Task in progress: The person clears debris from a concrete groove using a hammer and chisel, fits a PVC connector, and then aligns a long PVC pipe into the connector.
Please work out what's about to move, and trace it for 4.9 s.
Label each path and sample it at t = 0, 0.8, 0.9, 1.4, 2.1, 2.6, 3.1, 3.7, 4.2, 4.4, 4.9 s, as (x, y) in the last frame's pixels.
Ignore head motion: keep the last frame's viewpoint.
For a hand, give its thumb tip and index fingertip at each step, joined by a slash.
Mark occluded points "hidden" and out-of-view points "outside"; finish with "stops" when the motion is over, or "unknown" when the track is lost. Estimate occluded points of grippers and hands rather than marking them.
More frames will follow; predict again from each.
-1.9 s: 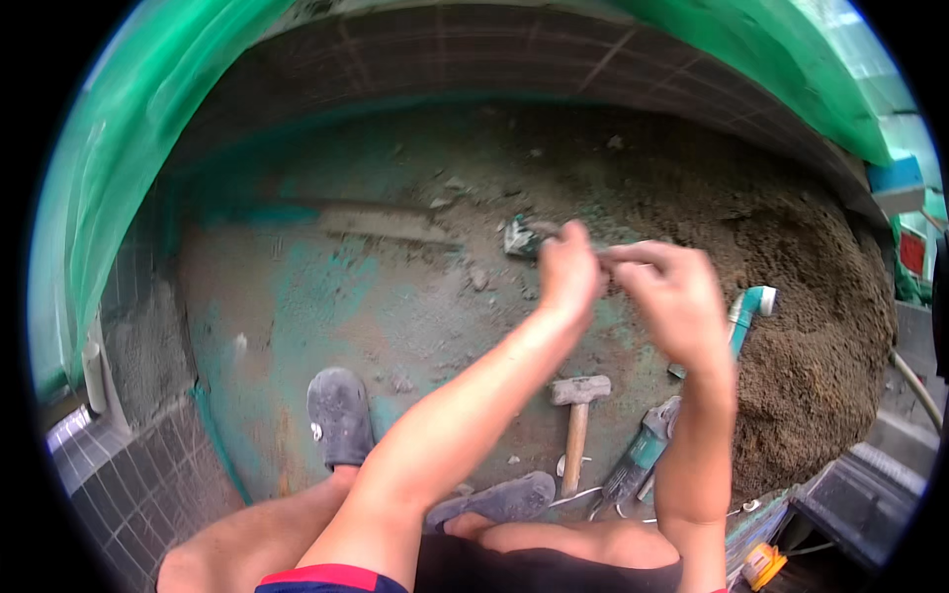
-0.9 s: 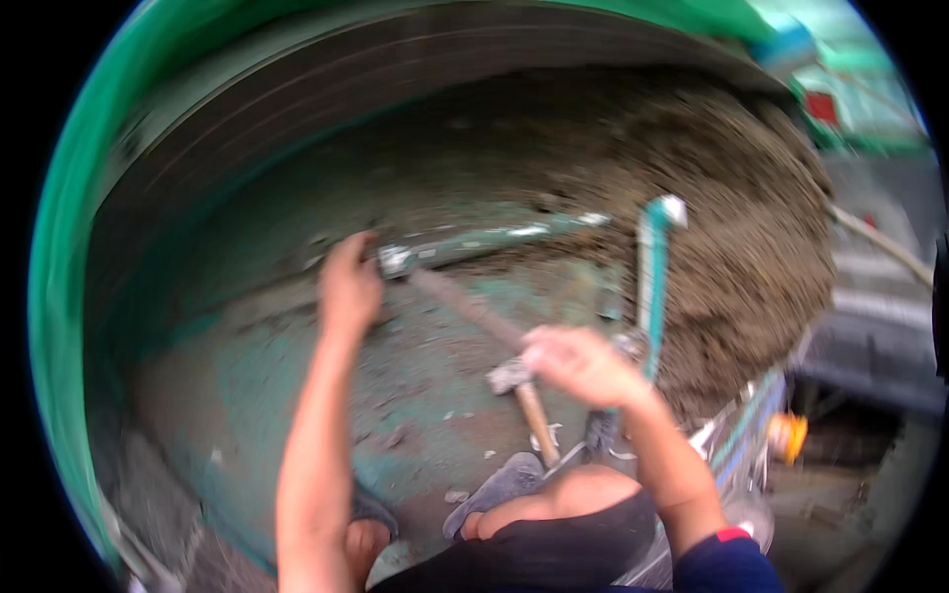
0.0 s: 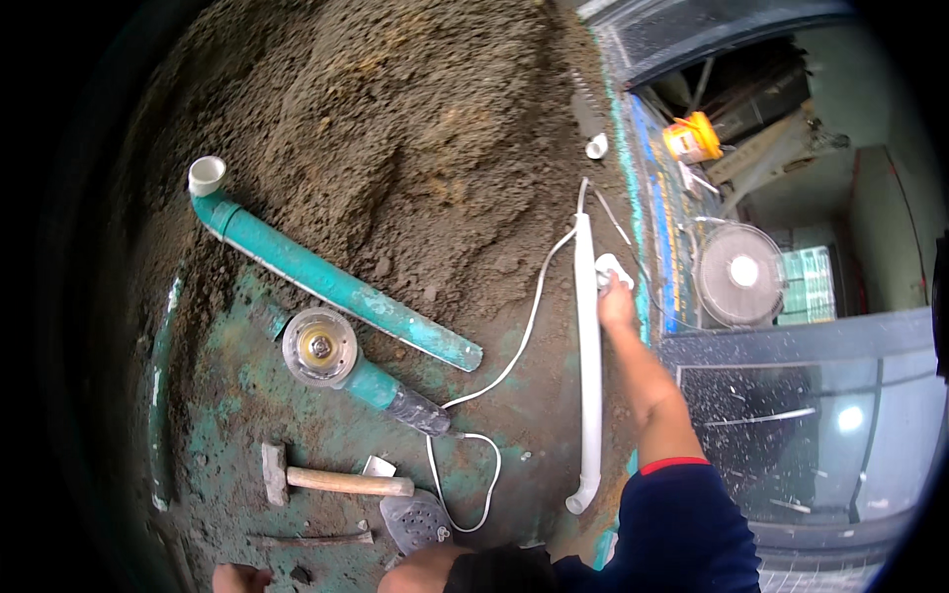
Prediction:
steel chisel: (311, 540) (311, 540) (311, 540) (311, 540) (311, 540) (311, 540) (311, 540) (311, 540) (311, 540) (311, 540) (301, 510)
white PVC tee connector: (611, 273) (625, 242) (600, 243) (226, 562) (194, 584) (160, 535) (164, 529) stops
left hand: (260, 576)/(257, 576) (235, 562)/(211, 548) (224, 536)/(198, 525) (262, 556)/(240, 516) (247, 587)/(193, 551) (203, 538)/(154, 512) (207, 542)/(156, 512) (197, 548)/(155, 516) (234, 592)/(242, 592) outside outside
right hand: (606, 291)/(609, 273) (648, 248)/(650, 254) (634, 252)/(640, 247) (270, 522)/(272, 507) (216, 545)/(220, 530) (240, 541)/(242, 527) (246, 551)/(250, 540) (374, 514)/(379, 498) (351, 532)/(373, 520) (352, 538)/(371, 518) (348, 510)/(353, 484)

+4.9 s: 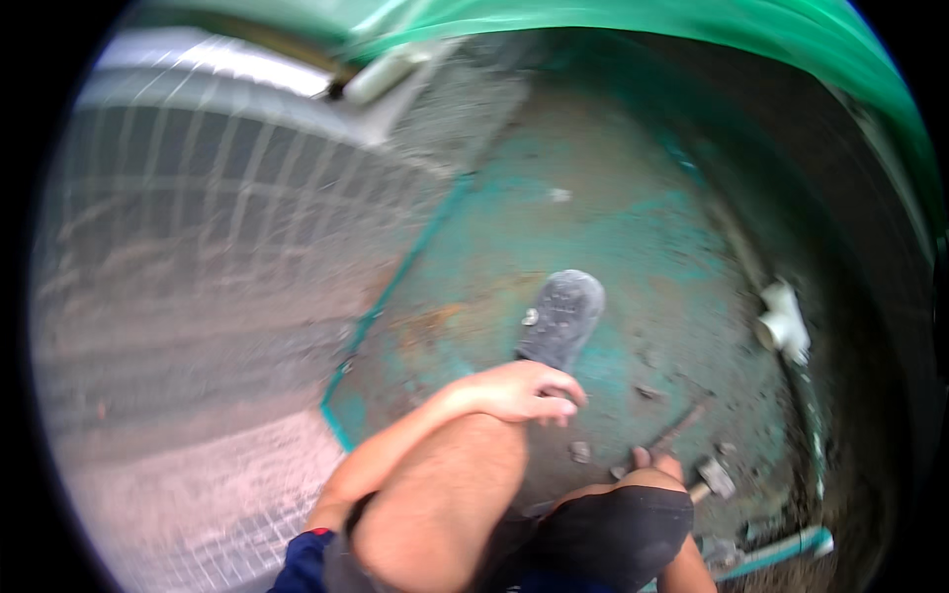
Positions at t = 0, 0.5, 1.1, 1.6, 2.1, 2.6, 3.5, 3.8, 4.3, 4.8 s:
left hand: (568, 409)/(576, 406) (564, 479)/(566, 487) (562, 473)/(554, 479) (514, 505)/(510, 493) (509, 504)/(501, 506) (519, 502)/(524, 501) (423, 485)/(456, 486) (436, 484)/(462, 487) (506, 489)/(512, 494) (520, 493)/(512, 495)
right hand: (637, 452)/(642, 464) (654, 445)/(678, 457) (657, 447)/(674, 461) (639, 448)/(649, 474) (641, 451)/(653, 473) (643, 451)/(654, 478) (654, 447)/(660, 475) (654, 448)/(661, 479) (652, 448)/(660, 476) (641, 453)/(651, 474)

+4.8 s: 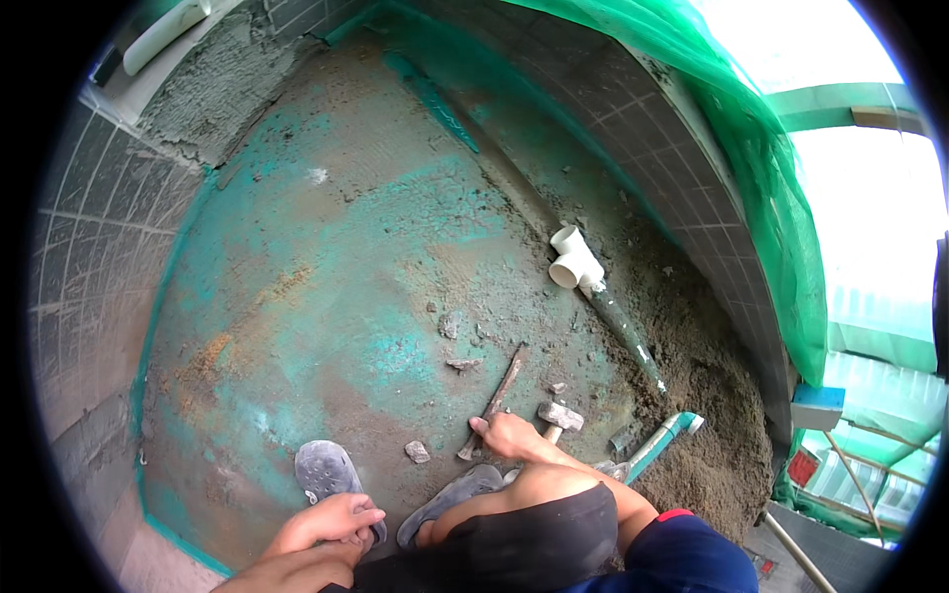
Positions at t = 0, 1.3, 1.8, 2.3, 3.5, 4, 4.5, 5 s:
steel chisel: (495, 402) (507, 394) (510, 389) hidden (477, 389) (482, 391) (481, 445) (458, 448)
left hand: (384, 514)/(376, 519) (391, 529)/(391, 522) (336, 570)/(349, 553) (375, 527)/(384, 516) (401, 446)/(393, 449) (464, 449)/(449, 442) (509, 527)/(502, 524) (471, 523)/(473, 511)
right hand: (473, 422)/(491, 437) (487, 410)/(513, 435) (488, 408)/(512, 427) (467, 399)/(491, 408) (458, 414)/(467, 432) (457, 434)/(472, 439) (443, 504)/(447, 499) (427, 551)/(425, 550)

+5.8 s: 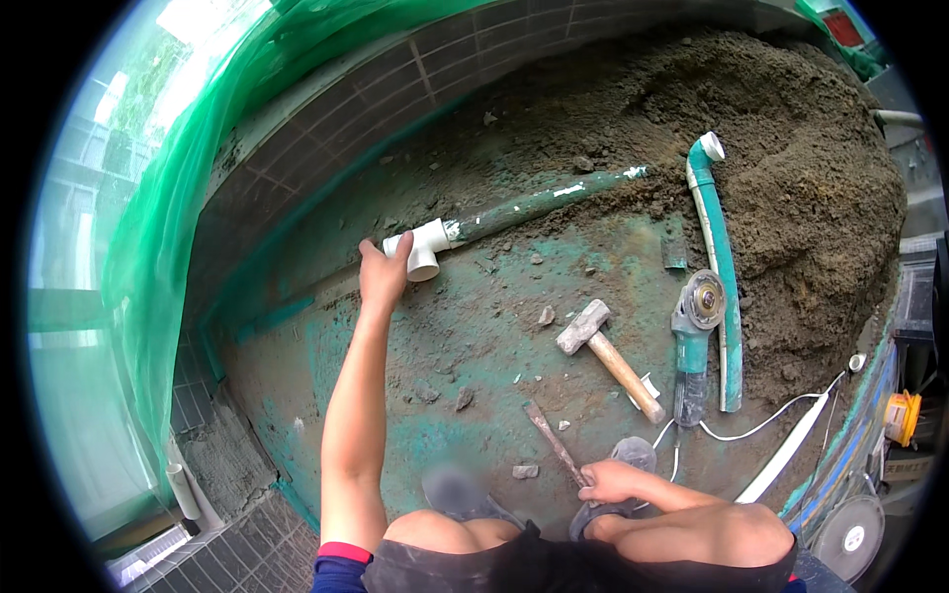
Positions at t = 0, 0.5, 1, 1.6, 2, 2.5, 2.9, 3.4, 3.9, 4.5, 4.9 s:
steel chisel: (559, 448) (557, 450) (561, 446) (560, 446) (563, 451) (562, 449) (562, 449) (557, 449) (553, 444) (508, 405) (400, 350)
white PVC tee connector: (420, 248) (419, 252) (423, 251) (422, 249) (428, 250) (431, 249) (433, 247) (421, 248) (415, 404) (529, 463) (529, 463)
left hand: (407, 239)/(371, 242) (405, 240)/(378, 243) (407, 245)/(387, 244) (406, 243)/(386, 241) (413, 244)/(393, 244) (414, 242)/(393, 238) (412, 224)/(387, 233) (397, 224)/(385, 235) (394, 382)/(377, 371) (535, 444)/(552, 420) (426, 343)/(426, 342)
right hand: (581, 495)/(593, 485) (582, 497)/(593, 487) (581, 493)/(595, 483) (583, 493)/(591, 483) (575, 485)/(593, 480) (582, 462)/(602, 463) (589, 465)/(607, 465) (572, 483)/(592, 472) (568, 481)/(582, 470) (549, 461)/(571, 453) (614, 385)/(629, 357)

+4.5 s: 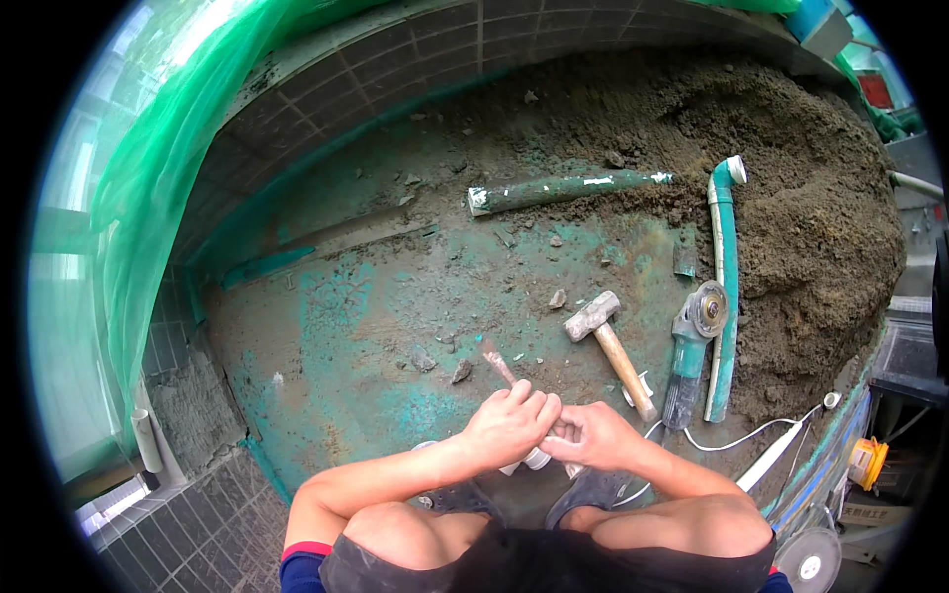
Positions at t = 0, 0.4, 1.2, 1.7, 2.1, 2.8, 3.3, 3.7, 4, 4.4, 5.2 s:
steel chisel: (512, 381) (411, 309) (470, 261) (461, 263) (463, 269) (459, 279) (461, 295) (462, 301) (462, 304) stops
wooden-handled hammer: (608, 341) (605, 335) (833, 413) (541, 294) (549, 308) (542, 332) (568, 392) (579, 453) (585, 462) (528, 384) (530, 394)
left hand: (531, 425)/(552, 402) (443, 304)/(441, 303) (497, 233)/(487, 261) (496, 235)/(486, 263) (491, 247)/(480, 273) (491, 264)/(477, 290) (491, 280)/(474, 302) (491, 289)/(478, 307) (489, 293)/(475, 308) stops
right hand: (547, 442)/(567, 437) (609, 377)/(627, 352) (663, 437)/(664, 369) (564, 355)/(588, 346) (559, 359)/(577, 345) (561, 390)/(580, 369) (559, 419)/(577, 391) (554, 434)/(571, 399) (555, 425)/(576, 398) (543, 428)/(571, 394) (539, 428)/(574, 399)

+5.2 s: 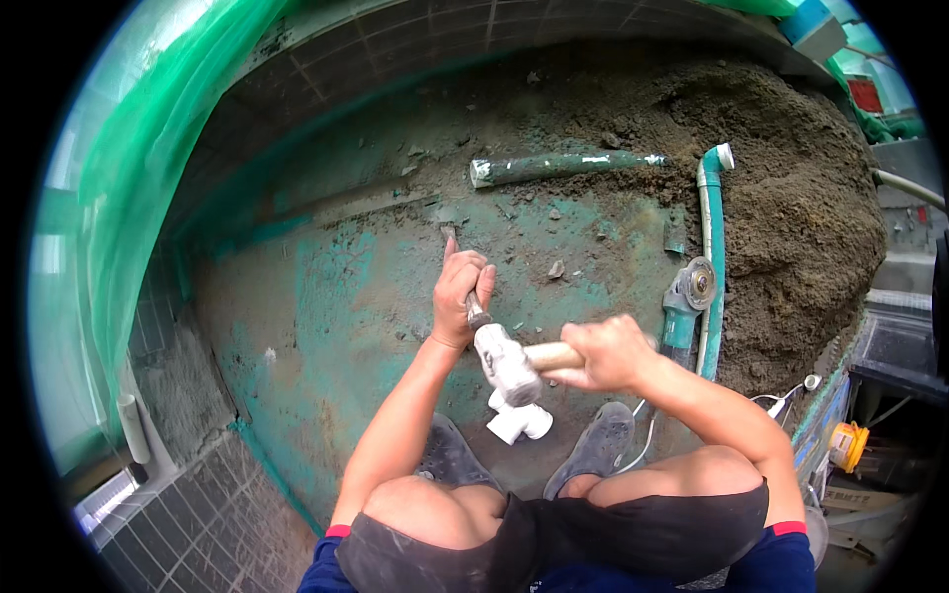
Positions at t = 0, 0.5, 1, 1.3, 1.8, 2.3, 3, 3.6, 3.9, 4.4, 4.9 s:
steel chisel: (464, 277) (462, 284) (462, 286) (462, 284) (461, 283) (461, 284) (460, 287) (457, 286) (453, 284) (363, 196) (381, 232)
wooden-handled hammer: (535, 359) (531, 361) (533, 398) (527, 367) (536, 435) (521, 424) (515, 374) (518, 412) (529, 368) (542, 382) (531, 403)
left hand: (490, 267)/(482, 277) (491, 271)/(481, 279) (491, 276)/(483, 280) (492, 281)/(483, 283) (492, 285)/(480, 288) (492, 287)/(479, 288) (484, 292)/(473, 288) (481, 295)/(470, 290) (479, 288)/(466, 283) (371, 176)/(395, 186) (375, 210)/(407, 223)
right hand: (546, 392)/(579, 362) (543, 397)/(576, 364) (543, 402)/(573, 369) (541, 402)/(571, 373) (549, 430)/(576, 393) (543, 419)/(566, 385) (539, 399)/(563, 369) (530, 406)/(554, 375) (539, 384)/(569, 364) (549, 401)/(570, 391) (538, 423)/(559, 412)

